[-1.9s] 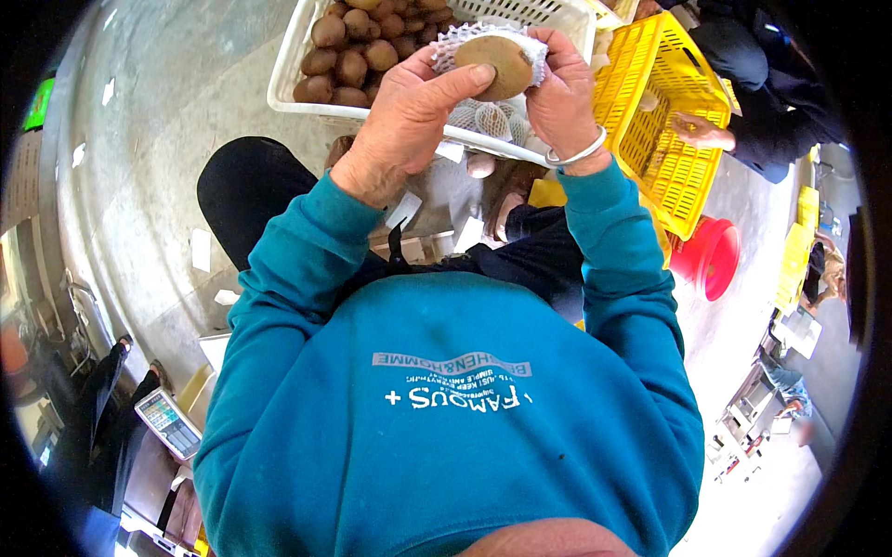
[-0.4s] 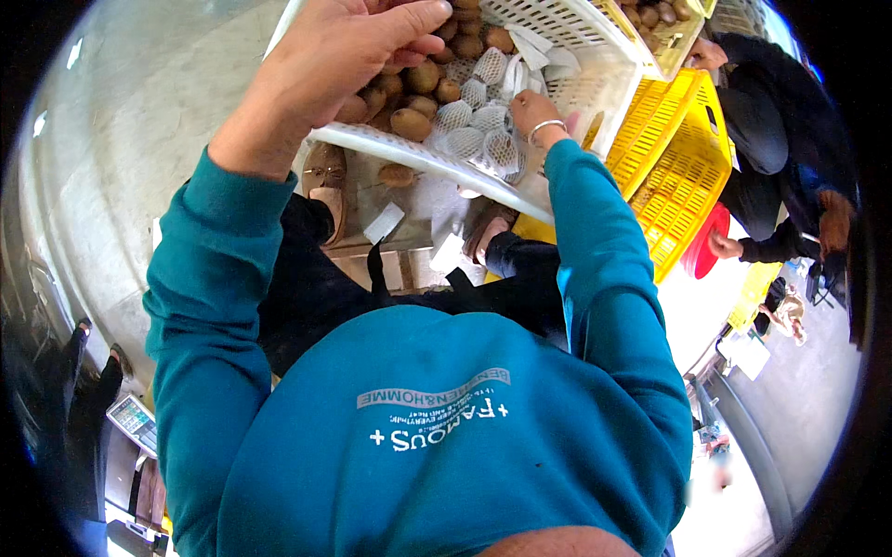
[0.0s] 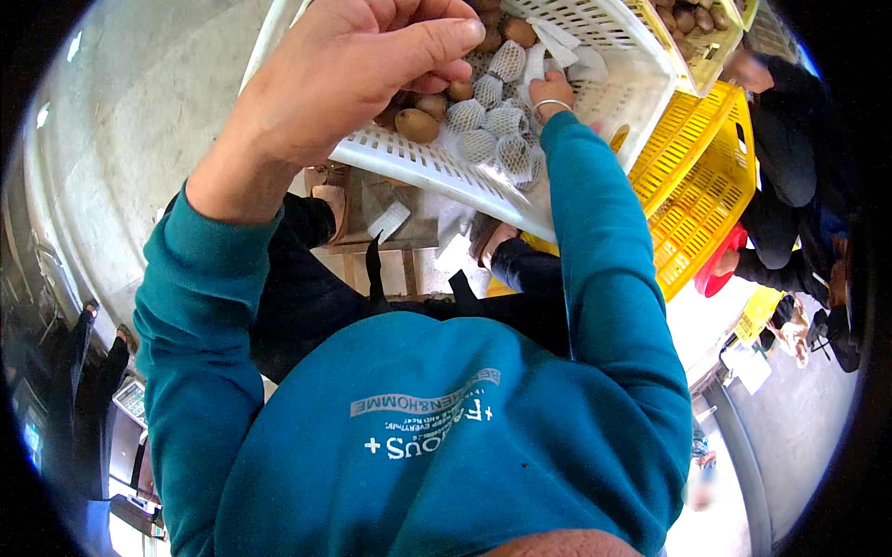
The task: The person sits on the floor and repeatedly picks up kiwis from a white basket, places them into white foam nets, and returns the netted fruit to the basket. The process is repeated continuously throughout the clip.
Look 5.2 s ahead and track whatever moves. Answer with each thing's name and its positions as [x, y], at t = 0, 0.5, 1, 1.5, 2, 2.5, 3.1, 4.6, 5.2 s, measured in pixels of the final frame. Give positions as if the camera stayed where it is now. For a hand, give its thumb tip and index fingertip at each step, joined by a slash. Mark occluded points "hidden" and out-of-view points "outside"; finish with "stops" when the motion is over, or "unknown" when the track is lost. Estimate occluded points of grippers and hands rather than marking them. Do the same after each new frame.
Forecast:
brown kiwi: hidden hidden hidden hidden hidden hidden hidden [536, 23] [572, 130]
white foam net: hidden [547, 90] [558, 105] [532, 101] [538, 128] [548, 131] [517, 142] [518, 185] [529, 66]
white foam net: hidden [570, 134] [602, 146] [538, 184] [536, 173] [561, 177] [538, 179] [526, 51] [561, 228]
left hand: [474, 22]/[474, 24] [525, 77]/[517, 34] [529, 83]/[523, 67] [532, 101]/[521, 70] [513, 127]/[555, 108] [514, 145]/[533, 145] [493, 174]/[502, 144] [514, 193]/[523, 182] [507, 64]/[520, 59]
right hand: [534, 80]/[545, 77] [571, 119]/[549, 92] [616, 136]/[601, 119] [551, 140]/[557, 127] [553, 125]/[549, 113] [578, 128]/[560, 121] [542, 138]/[529, 143] [521, 29]/[543, 19] [574, 171]/[596, 97]

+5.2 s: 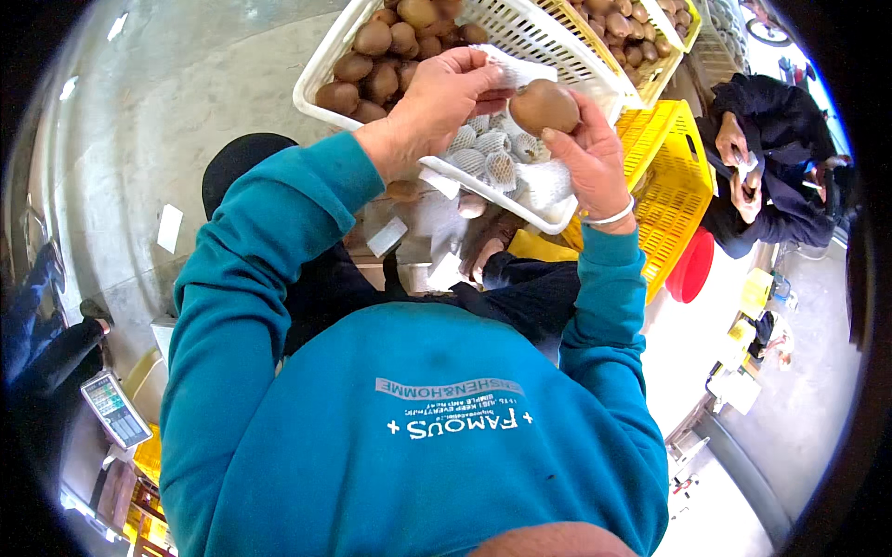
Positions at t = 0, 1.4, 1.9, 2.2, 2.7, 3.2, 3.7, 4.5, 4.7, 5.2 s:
brown kiwi: [544, 109] [525, 104] [520, 103] [512, 109] [498, 77] [552, 126] hidden hidden hidden hidden
white foam net: [513, 68] [563, 109] [556, 97] [533, 88] [501, 77] [552, 126] hidden hidden hidden hidden
white foam net: [544, 182] [555, 157] [538, 166] [507, 162] [497, 170] [548, 176] [531, 163] [529, 140] [529, 141] [536, 130]
left hand: [499, 65]/[506, 66] [507, 95]/[531, 84] [511, 113]/[511, 75] [515, 129]/[507, 79] [494, 75]/[483, 43] [520, 122]/[521, 83] [481, 81]/[482, 80] [507, 130]/[495, 126] [505, 122]/[500, 125] [497, 110]/[490, 112]
right hand: [548, 133]/[557, 88] [568, 117]/[545, 94] [564, 108]/[563, 104] [552, 123]/[569, 125] [519, 124]/[547, 107] [543, 140]/[547, 113] [529, 134]/[525, 121] [573, 100]/[557, 93] [564, 116]/[535, 107] [555, 121]/[536, 114]

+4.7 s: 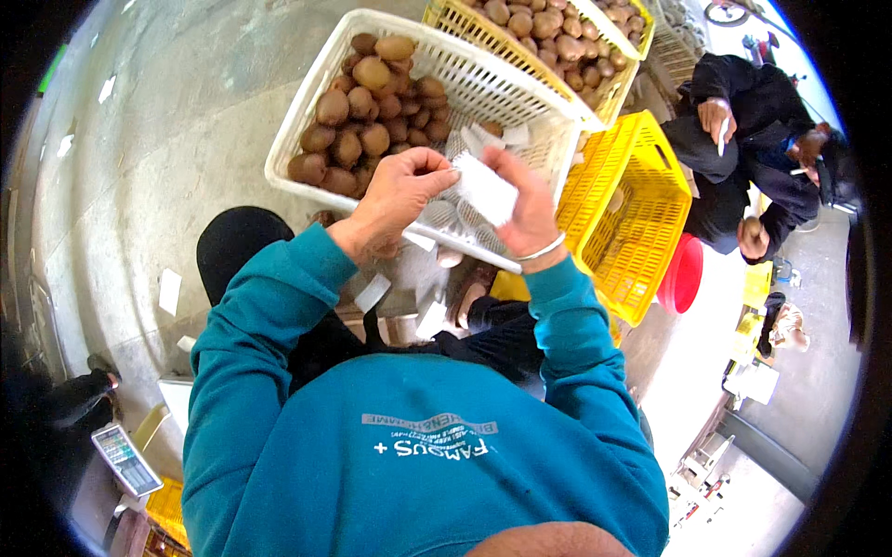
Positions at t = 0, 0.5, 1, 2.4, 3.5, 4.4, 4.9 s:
white foam net: [482, 188] [486, 176] [481, 209] [472, 216] [435, 145] [443, 157] [449, 169]
brown kiwi: [491, 130] [491, 130] [491, 130] [496, 133] [527, 148] [490, 169] [492, 186]
left hand: [456, 174]/[452, 177] [444, 165]/[438, 168] [458, 223]/[470, 218] [473, 222]/[493, 227] [462, 165]/[465, 153] [467, 175]/[486, 162] [465, 190]/[497, 185]
right hand: [513, 158]/[484, 153] [506, 163]/[486, 160] [475, 184]/[468, 176] [500, 126]/[503, 129] [531, 137]/[520, 122] [504, 166]/[490, 154] [497, 175]/[461, 168]

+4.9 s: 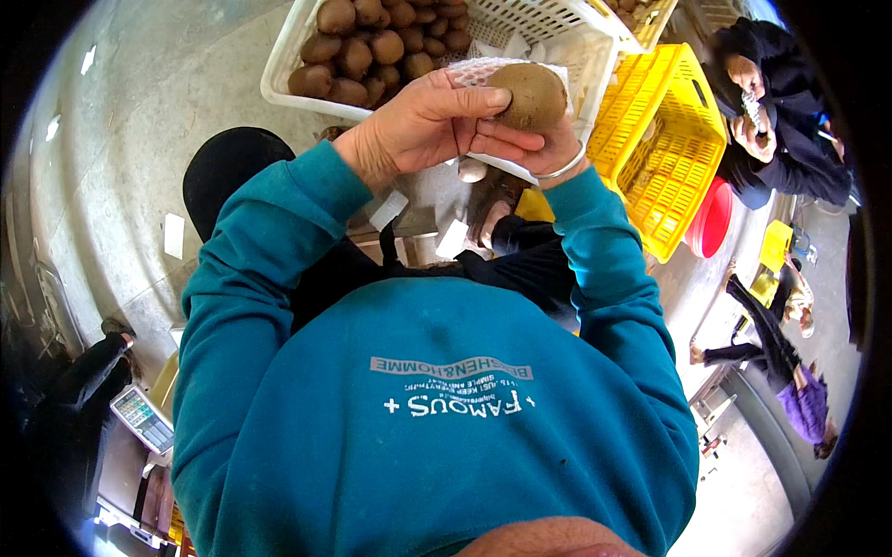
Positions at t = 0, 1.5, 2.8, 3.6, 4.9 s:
white foam net: [481, 71] [487, 124] [489, 55] [530, 43] [497, 58]
brown kiwi: [527, 96] [485, 122] [488, 56] [527, 47] [496, 62]
bunch of white foam nets: hidden hidden [555, 95] [591, 79] [637, 88]
left hand: [503, 93]/[537, 92] [481, 128]/[501, 110] [487, 68]/[465, 32] [532, 77]/[515, 23] [507, 71]/[497, 39]
right hand: [536, 83]/[492, 73] [531, 71]/[540, 72] [540, 99]/[541, 72] [565, 88]/[596, 65] [627, 72]/[641, 60]

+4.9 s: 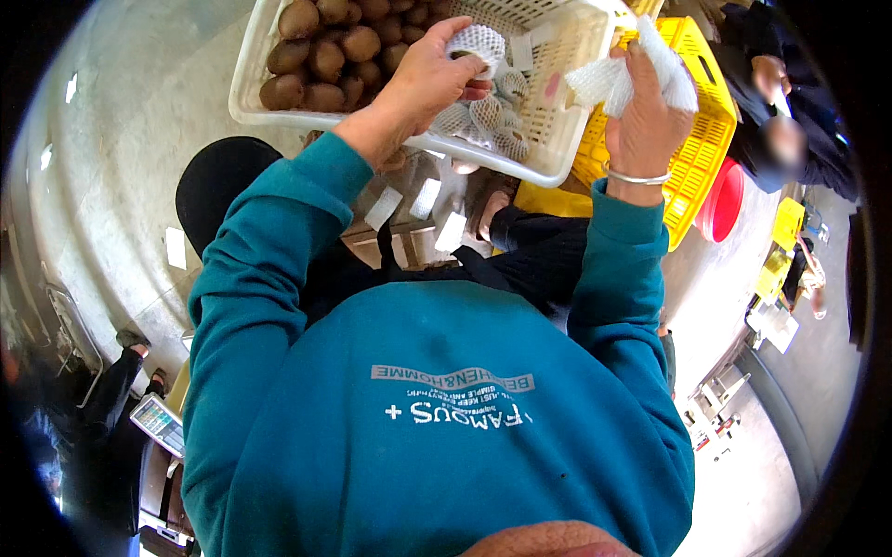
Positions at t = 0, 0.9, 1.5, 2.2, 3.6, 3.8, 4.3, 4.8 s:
bunch of white foam nets: [634, 77] [546, 113] [490, 154] [499, 151] [488, 115] [496, 83] [514, 72] [539, 57]
white foam net: hidden [490, 31] [471, 95] [463, 113] [449, 138] [469, 156] [474, 148] [415, 49]
left hand: [486, 63]/[474, 27] [460, 37]/[469, 31] [458, 125]/[467, 92] [452, 128]/[461, 72] [439, 150]/[439, 139] [459, 170]/[461, 159] [465, 162]/[469, 157] [407, 52]/[424, 46]
right hand: [621, 58]/[637, 44] [532, 76]/[517, 45] [476, 106]/[468, 101] [477, 110]/[470, 118] [447, 93]/[444, 96] [463, 59]/[463, 57] [424, 81]/[437, 67] [509, 6]/[505, 9]

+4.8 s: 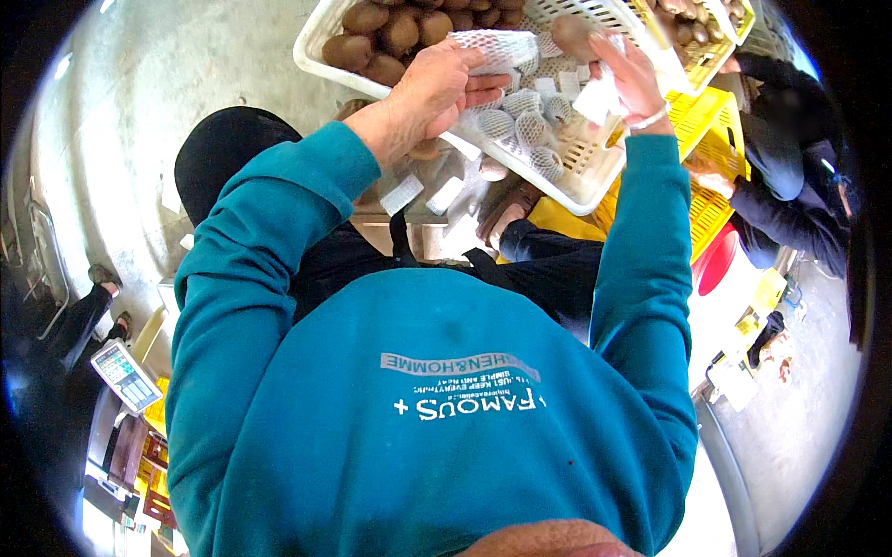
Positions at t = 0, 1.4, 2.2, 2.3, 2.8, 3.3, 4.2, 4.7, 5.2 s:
bunch of white foam nets: [599, 92] [579, 183] [568, 157] [578, 158] [548, 151] [584, 177] [551, 155] [531, 164] [547, 175]
white foam net: [493, 50] [621, 118] [587, 83] [589, 87] [549, 84] [552, 110] hidden hidden hidden
brown kiwi: [574, 38] [577, 108] [551, 94] [547, 92] [533, 75] [550, 110] hidden hidden hidden
white foam net: hidden hidden hidden hidden hidden hidden hidden [574, 136] [512, 135]
left hand: [487, 51]/[500, 50] [557, 101]/[576, 93] [546, 96]/[553, 64] [544, 96]/[550, 64] [539, 83]/[524, 58] [541, 111]/[537, 86] [559, 123]/[568, 96] [551, 109]/[550, 100] [535, 112]/[531, 111]
right hand: [589, 39]/[580, 39] [608, 112]/[561, 94] [602, 100]/[610, 96] [602, 103]/[617, 102] [531, 130]/[556, 115] [557, 127]/[570, 85] [582, 80]/[537, 90] [602, 77]/[550, 87] [546, 126]/[540, 110]

